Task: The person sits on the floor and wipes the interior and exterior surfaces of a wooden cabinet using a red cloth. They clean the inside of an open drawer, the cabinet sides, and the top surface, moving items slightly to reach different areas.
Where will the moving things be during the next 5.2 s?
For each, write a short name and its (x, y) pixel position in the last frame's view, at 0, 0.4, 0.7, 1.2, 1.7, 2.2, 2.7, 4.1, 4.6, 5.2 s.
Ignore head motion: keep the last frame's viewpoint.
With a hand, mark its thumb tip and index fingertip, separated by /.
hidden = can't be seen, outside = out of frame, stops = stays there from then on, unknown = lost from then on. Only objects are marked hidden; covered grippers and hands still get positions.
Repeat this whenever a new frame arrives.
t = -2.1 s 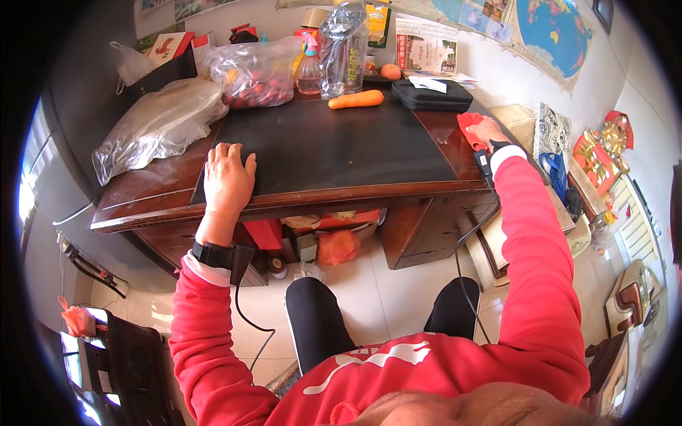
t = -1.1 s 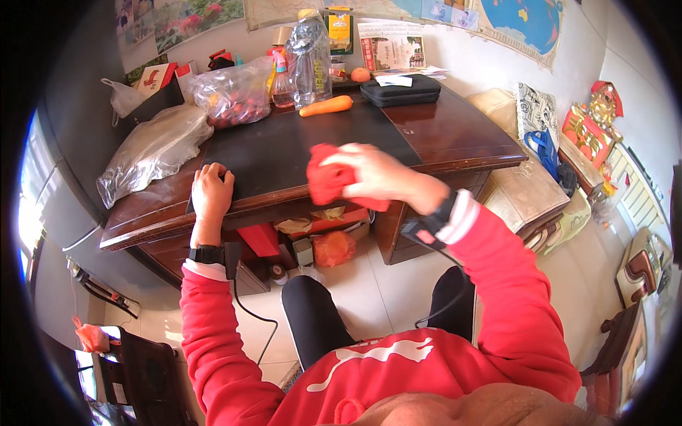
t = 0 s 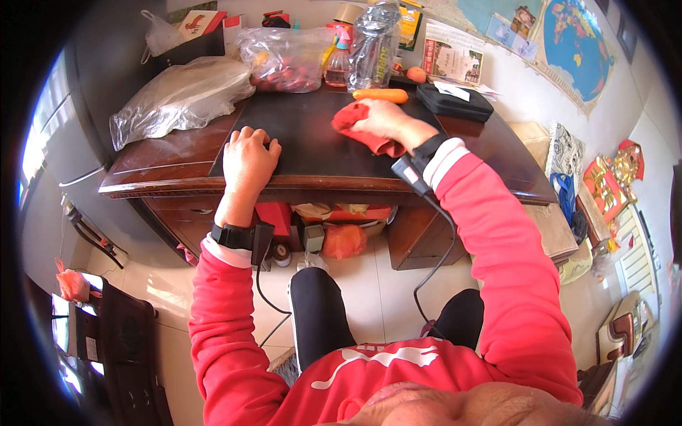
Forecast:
red cloth: (357, 124) (341, 104) (291, 103) (445, 125) (446, 140) (479, 159) (483, 128) (454, 185) (541, 208) (526, 208)
left hand: (273, 141)/(264, 144) (280, 144)/(268, 143) (276, 142)/(265, 143) (267, 144)/(258, 145) (259, 143)/(252, 144) (249, 143)/(245, 144) (255, 146)/(249, 147) (238, 139)/(233, 140) (234, 138)/(228, 140) (227, 136)/(219, 143)
right hand: (349, 127)/(351, 113) (334, 104)/(344, 101) (290, 111)/(289, 93) (443, 132)/(435, 115) (441, 149)/(434, 137) (480, 165)/(473, 152) (480, 129)/(488, 122) (443, 205)/(461, 185) (538, 202)/(552, 209) (518, 211)/(538, 209)

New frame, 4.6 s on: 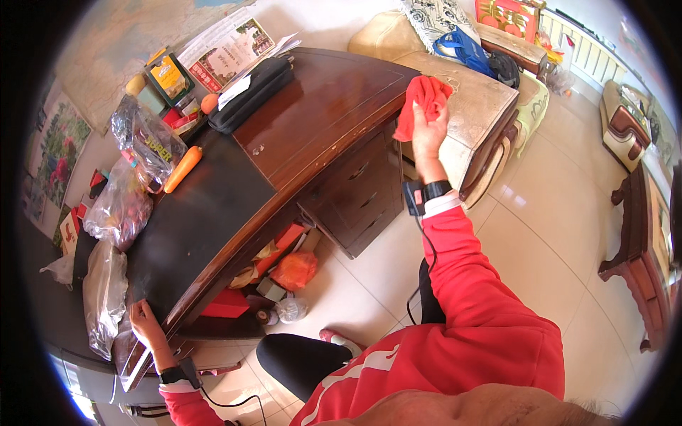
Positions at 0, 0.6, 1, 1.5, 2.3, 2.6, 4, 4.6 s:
red cloth: (422, 102) (406, 117) (333, 188) (415, 122) (267, 258) (229, 301) (257, 359) (160, 378)
left hand: (142, 301)/(142, 302) (139, 302)/(141, 307) (138, 303)/(142, 305) (139, 305)/(142, 308) (144, 299)/(146, 302) (143, 297)/(147, 302) (238, 371)/(245, 338) (151, 371)/(153, 379)
right hand: (412, 101)/(437, 91) (399, 128)/(420, 105) (332, 201)/(339, 169) (411, 119)/(427, 99) (269, 267)/(264, 231) (240, 311)/(216, 283) (256, 356)/(233, 332) (254, 160)/(265, 152)

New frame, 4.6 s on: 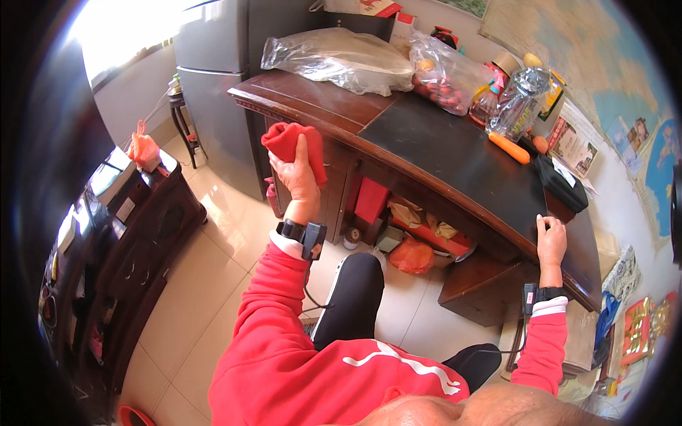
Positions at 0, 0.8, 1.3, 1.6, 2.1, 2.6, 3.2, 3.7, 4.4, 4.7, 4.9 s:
red cloth: (293, 147) (240, 91) (277, 102) (343, 123) (265, 74) (327, 106) (281, 73) (284, 71) (338, 94) (278, 73) (264, 68)
left hand: (307, 136)/(282, 135) (248, 86)/(231, 86) (287, 103)/(272, 96) (348, 136)/(347, 112) (269, 81)/(259, 73) (332, 119)/(333, 101) (288, 79)/(281, 69) (288, 80)/(282, 69) (334, 104)/(339, 87) (283, 80)/(276, 68) (266, 75)/(257, 67)
right hand: (540, 218)/(544, 223) (543, 223)/(545, 226) (540, 220)/(542, 226) (543, 221)/(545, 225) (545, 224)/(547, 226) (544, 224)/(546, 227) (548, 228)/(549, 228) stops

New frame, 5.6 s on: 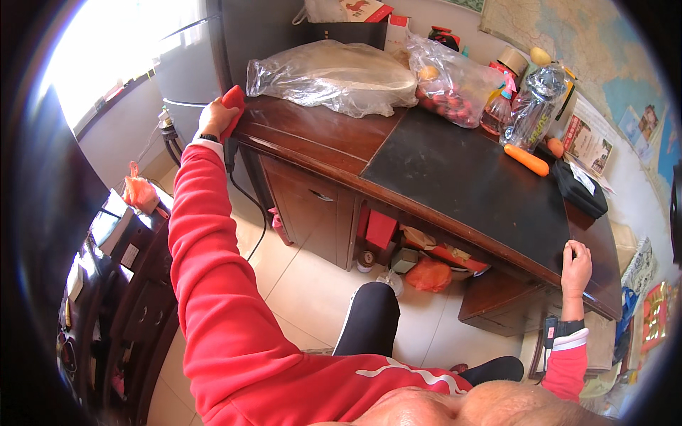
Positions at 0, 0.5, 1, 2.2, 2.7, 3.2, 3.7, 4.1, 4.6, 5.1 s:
red cloth: (232, 104) (241, 111) (278, 93) (396, 124) (241, 98) (222, 108) (279, 151) (394, 212) (313, 200) (277, 160)
left hand: (238, 107)/(227, 102) (244, 112)/(240, 108) (279, 100)/(271, 96) (395, 136)/(395, 110) (244, 105)/(232, 93) (229, 108)/(213, 104) (288, 147)/(259, 145) (406, 222)/(379, 195) (318, 193)/(302, 185) (277, 152)/(258, 152)
right hand: (570, 245)/(570, 245) (571, 246)/(572, 245) (569, 248)/(571, 249) (566, 243)/(567, 244) (570, 245)/(570, 245) (566, 243)/(568, 244) (564, 238)/(566, 244) (563, 232)/(564, 239) (563, 232)/(564, 238) (572, 240)/(572, 240)

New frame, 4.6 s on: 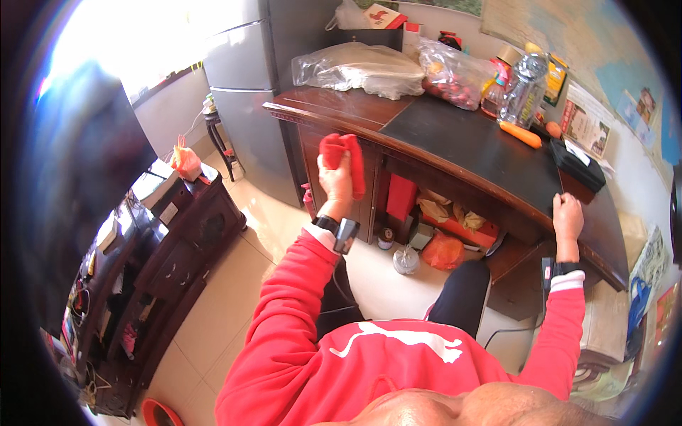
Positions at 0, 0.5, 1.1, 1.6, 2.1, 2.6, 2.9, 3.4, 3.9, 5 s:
red cloth: (342, 158) (315, 130) (282, 126) (400, 148) (419, 141) (461, 163) (346, 109) (473, 143) (507, 182) (429, 227)
left hand: (346, 151)/(334, 147) (316, 123)/(300, 124) (285, 121)/(275, 119) (394, 159)/(402, 135) (422, 148)/(417, 129) (454, 169)/(457, 147) (355, 109)/(345, 100) (480, 152)/(467, 130) (514, 178)/(513, 167) (412, 191)/(437, 197)
right hand: (558, 194)/(561, 202) (568, 203)/(569, 205) (570, 207)/(572, 208) (561, 200)/(563, 206) (559, 197)/(562, 205) (560, 198)/(562, 206) (558, 198)/(561, 206) (557, 196)/(560, 205) (562, 192)/(561, 195) (421, 250)/(437, 200)

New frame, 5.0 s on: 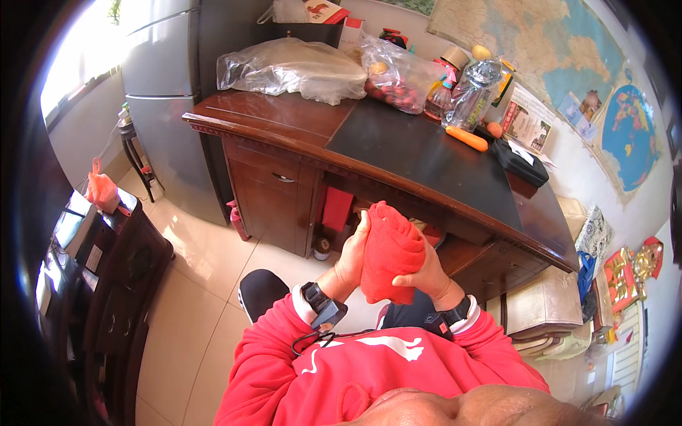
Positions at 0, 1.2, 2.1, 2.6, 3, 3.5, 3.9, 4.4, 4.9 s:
red cloth: (391, 251) (373, 103) (355, 103) (355, 128) (432, 152) (354, 152) (465, 158) (324, 142) (420, 129)
left hand: (365, 213)/(393, 216) (335, 202)/(338, 209) (336, 218)/(331, 225) (331, 214)/(326, 220) (332, 226)/(325, 230) (342, 220)/(336, 222) (324, 236)/(315, 241) (343, 239)/(334, 239) (337, 239)/(328, 240)
right hand: (391, 282)/(396, 222) (362, 107)/(369, 91) (345, 107)/(353, 87) (354, 138)/(346, 117) (424, 153)/(424, 134) (358, 160)/(349, 138) (454, 154)/(450, 138) (324, 145)/(318, 129) (415, 130)/(416, 120)

